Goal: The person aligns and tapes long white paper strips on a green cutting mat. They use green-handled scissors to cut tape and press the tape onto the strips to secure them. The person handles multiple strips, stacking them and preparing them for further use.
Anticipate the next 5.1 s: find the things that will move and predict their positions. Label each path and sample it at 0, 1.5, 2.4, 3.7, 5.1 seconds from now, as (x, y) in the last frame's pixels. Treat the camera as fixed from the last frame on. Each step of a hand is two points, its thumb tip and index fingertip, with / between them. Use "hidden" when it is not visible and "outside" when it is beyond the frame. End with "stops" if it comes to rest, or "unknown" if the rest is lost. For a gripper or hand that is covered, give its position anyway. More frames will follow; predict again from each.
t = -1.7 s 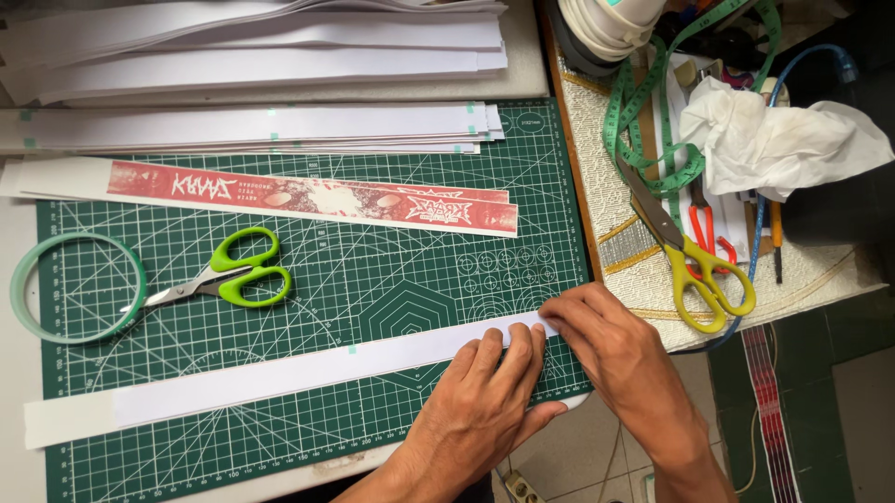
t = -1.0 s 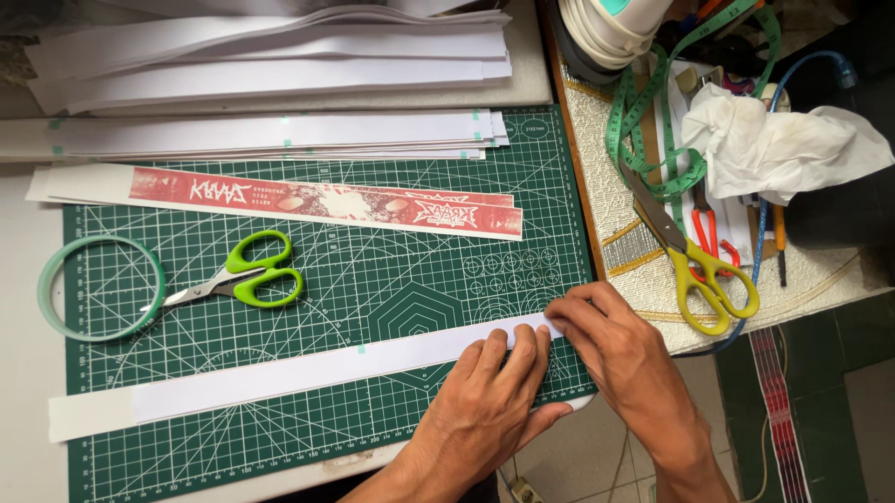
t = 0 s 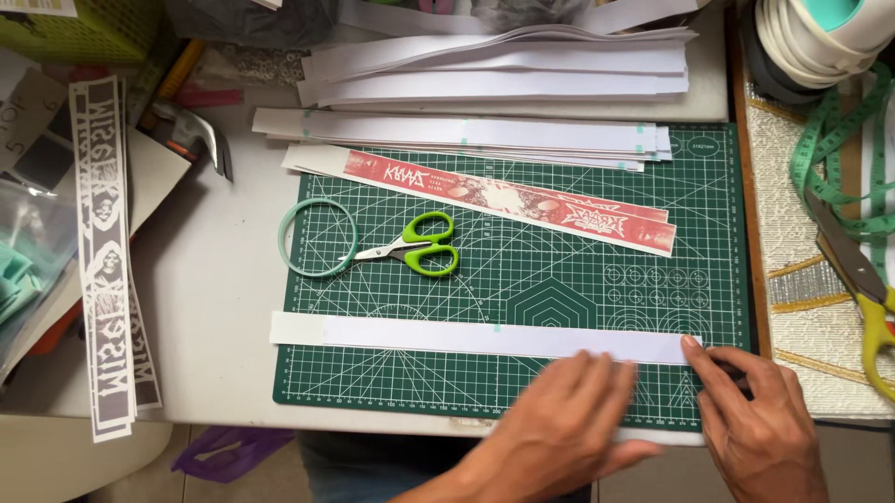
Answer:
green tape roll: (317, 238) (317, 238) (317, 238) (480, 428) outside
left hand: (653, 457)/(613, 368) (389, 397)/(361, 334) (355, 343)/(329, 300) outside outside
right hand: (703, 391)/(686, 341) (731, 371)/(720, 336) (732, 361)/(723, 337) (547, 487)/(525, 444) outside

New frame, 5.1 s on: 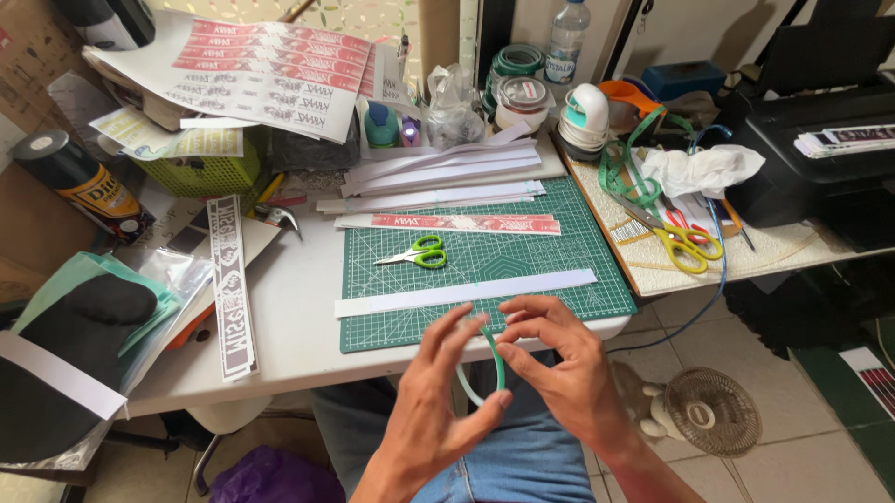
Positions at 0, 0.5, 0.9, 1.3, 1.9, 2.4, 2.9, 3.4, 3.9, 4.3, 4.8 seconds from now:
green tape roll: (480, 367) (496, 395) (490, 415) (475, 446) (397, 425) (419, 441) (443, 454) (446, 459) (442, 439) (439, 418) (440, 420)
green-handled scissors: (417, 254) (417, 254) (417, 254) (417, 254) (424, 254) (527, 367) (517, 388) (518, 393) (527, 379) (482, 362) (468, 363)
left hand: (506, 403)/(479, 316) (511, 428)/(494, 333) (511, 424)/(495, 338) (492, 449)/(480, 373) (398, 428)/(383, 350) (429, 452)/(418, 358) (454, 467)/(449, 369) (457, 472)/(452, 372) (457, 457)/(432, 350) (464, 445)/(423, 341) (466, 449)/(435, 368)
right hand: (502, 354)/(504, 343) (498, 351)/(503, 341) (500, 352)/(503, 342) (480, 369)/(469, 359) (437, 257)/(419, 239) (546, 395)/(498, 362) (545, 439)/(493, 390) (538, 442)/(485, 398) (536, 423)/(494, 382) (464, 400)/(458, 360) (448, 391)/(449, 359)

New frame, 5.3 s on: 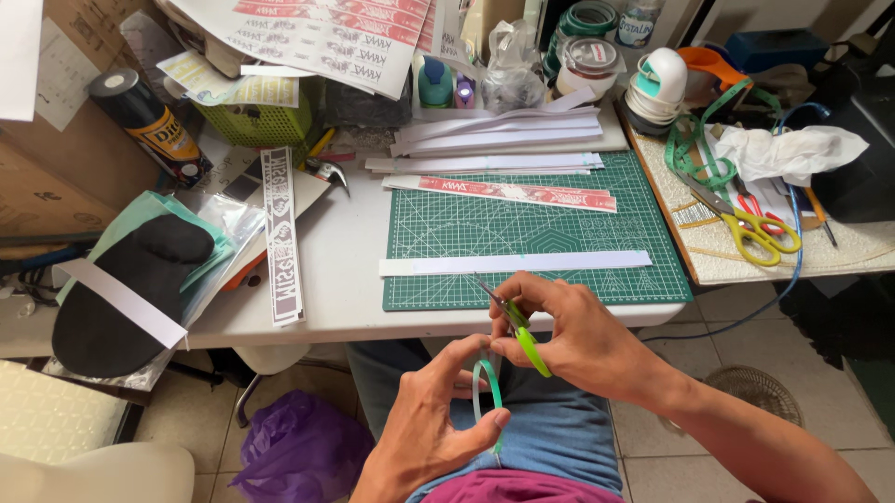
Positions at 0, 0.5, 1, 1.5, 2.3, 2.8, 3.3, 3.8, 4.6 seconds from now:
green tape roll: (488, 401) (478, 407) (482, 415) (484, 418) (472, 375) (473, 378) (494, 396) (491, 427) (480, 439)
green-handled scissors: (516, 324) (540, 331) (558, 370) (554, 371) (524, 350) (512, 361) (514, 333) (513, 330) (563, 387)
left hand: (504, 414)/(487, 337) (486, 418)/(475, 337) (490, 424)/(477, 340) (494, 426)/(485, 342) (500, 403)/(442, 308) (500, 404)/(447, 306) (512, 433)/(458, 317) (507, 438)/(457, 324) (493, 454)/(430, 328)
right hand: (492, 351)/(495, 313) (518, 375)/(509, 321) (572, 424)/(545, 377) (567, 424)/(536, 374) (503, 374)/(494, 329) (492, 374)/(491, 347) (491, 352)/(497, 313) (489, 355)/(495, 309) (574, 439)/(547, 394)

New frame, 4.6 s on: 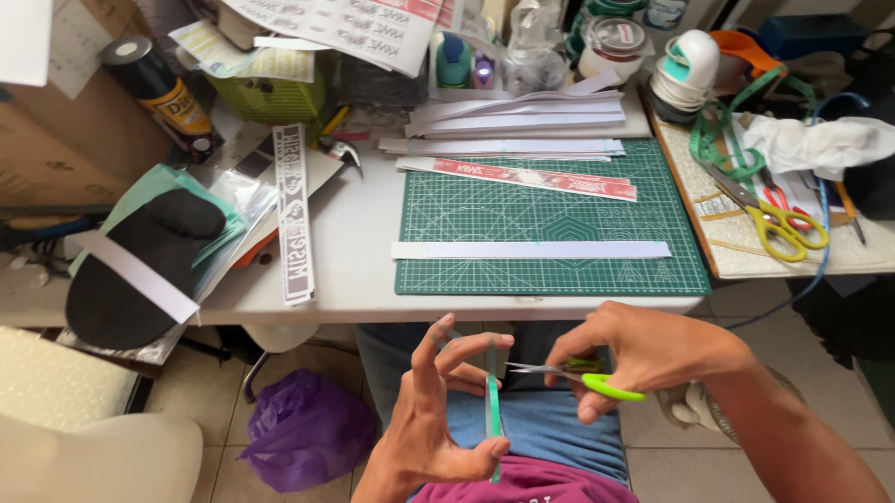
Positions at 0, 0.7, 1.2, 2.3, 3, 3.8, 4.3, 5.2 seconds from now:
green tape roll: (492, 425) (495, 430) (494, 426) (503, 393) (500, 411) (490, 416) (496, 418) (438, 322)
green-handled scissors: (580, 376) (569, 373) (570, 369) (537, 325) (532, 319) (572, 369) (565, 372) (579, 303)
left hand: (504, 440)/(445, 311) (503, 448)/(457, 318) (505, 442)/(453, 314) (525, 432)/(455, 322) (515, 432)/(452, 315) (503, 444)/(438, 318) (505, 447)/(446, 321) (461, 351)/(393, 260)
right hand: (588, 429)/(560, 382) (576, 428)/(542, 376) (572, 415)/(542, 374) (506, 349)/(505, 291) (502, 343)/(499, 279) (571, 423)/(530, 361) (567, 427)/(526, 365) (560, 327)/(573, 291)

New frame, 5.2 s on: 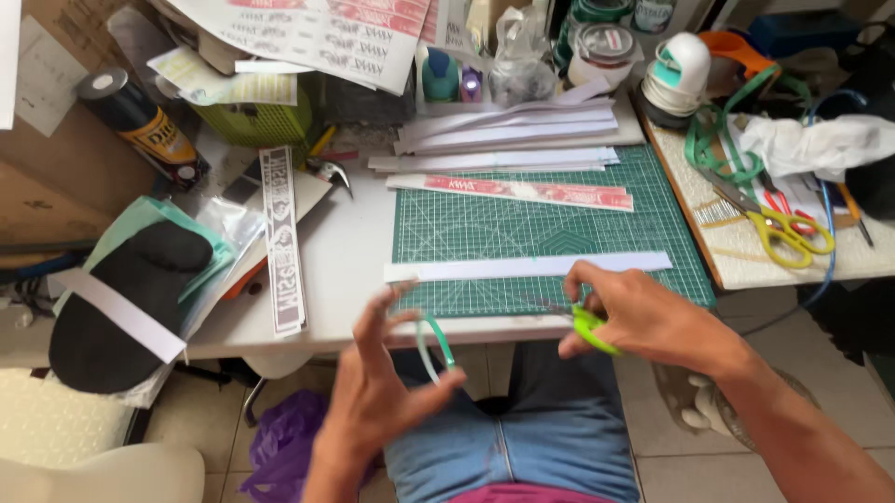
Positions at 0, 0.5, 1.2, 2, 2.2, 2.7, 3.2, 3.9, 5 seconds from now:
green tape roll: (436, 349) (424, 287) (411, 226) stops
green-handled scissors: (582, 321) (530, 235) (487, 231) (485, 217) stops
left hand: (462, 377)/(386, 288) (444, 260)/(437, 173) (421, 231)/(381, 182) (391, 303)/(348, 257) (405, 332)/(377, 278) (413, 365)/(401, 289) (429, 368)/(409, 298) (448, 346)/(422, 289) (444, 351)/(422, 292)
right hand: (563, 347)/(575, 308) (531, 245)/(543, 232) (494, 231)/(501, 226) (502, 249)/(495, 245) (498, 272)/(489, 270) (465, 303)/(453, 288) (466, 316)/(458, 277) (438, 266)/(429, 238) (429, 269)/(418, 236)

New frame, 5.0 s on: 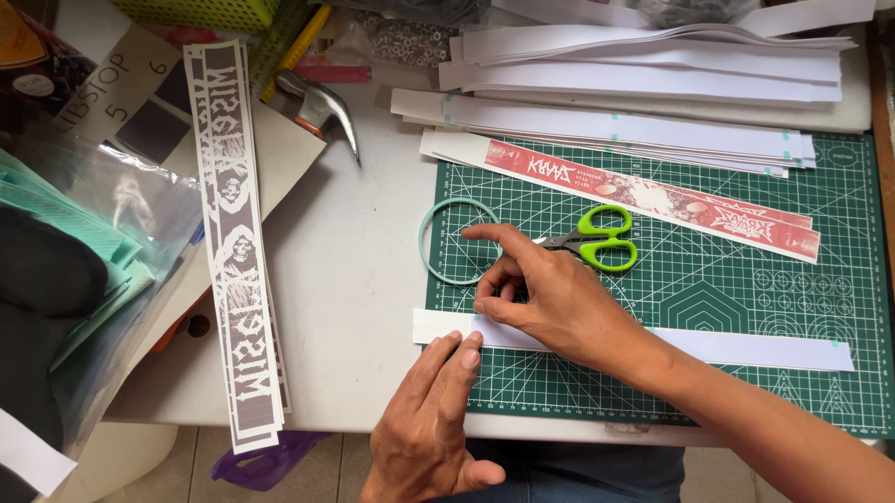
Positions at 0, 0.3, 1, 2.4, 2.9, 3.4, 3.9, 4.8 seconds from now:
left hand: (502, 473)/(471, 352) (503, 474)/(468, 351) (504, 473)/(469, 349) (499, 466)/(465, 344) (492, 445)/(450, 327) (457, 422)/(409, 301) outside/(615, 409) (643, 355)/(649, 278)
right hand: (480, 304)/(465, 238) (480, 308)/(464, 234) (478, 319)/(468, 235) (504, 338)/(485, 315) (544, 364)/(523, 325) (519, 476)/(522, 430) (708, 461)/(701, 435) (683, 410)/(685, 389)

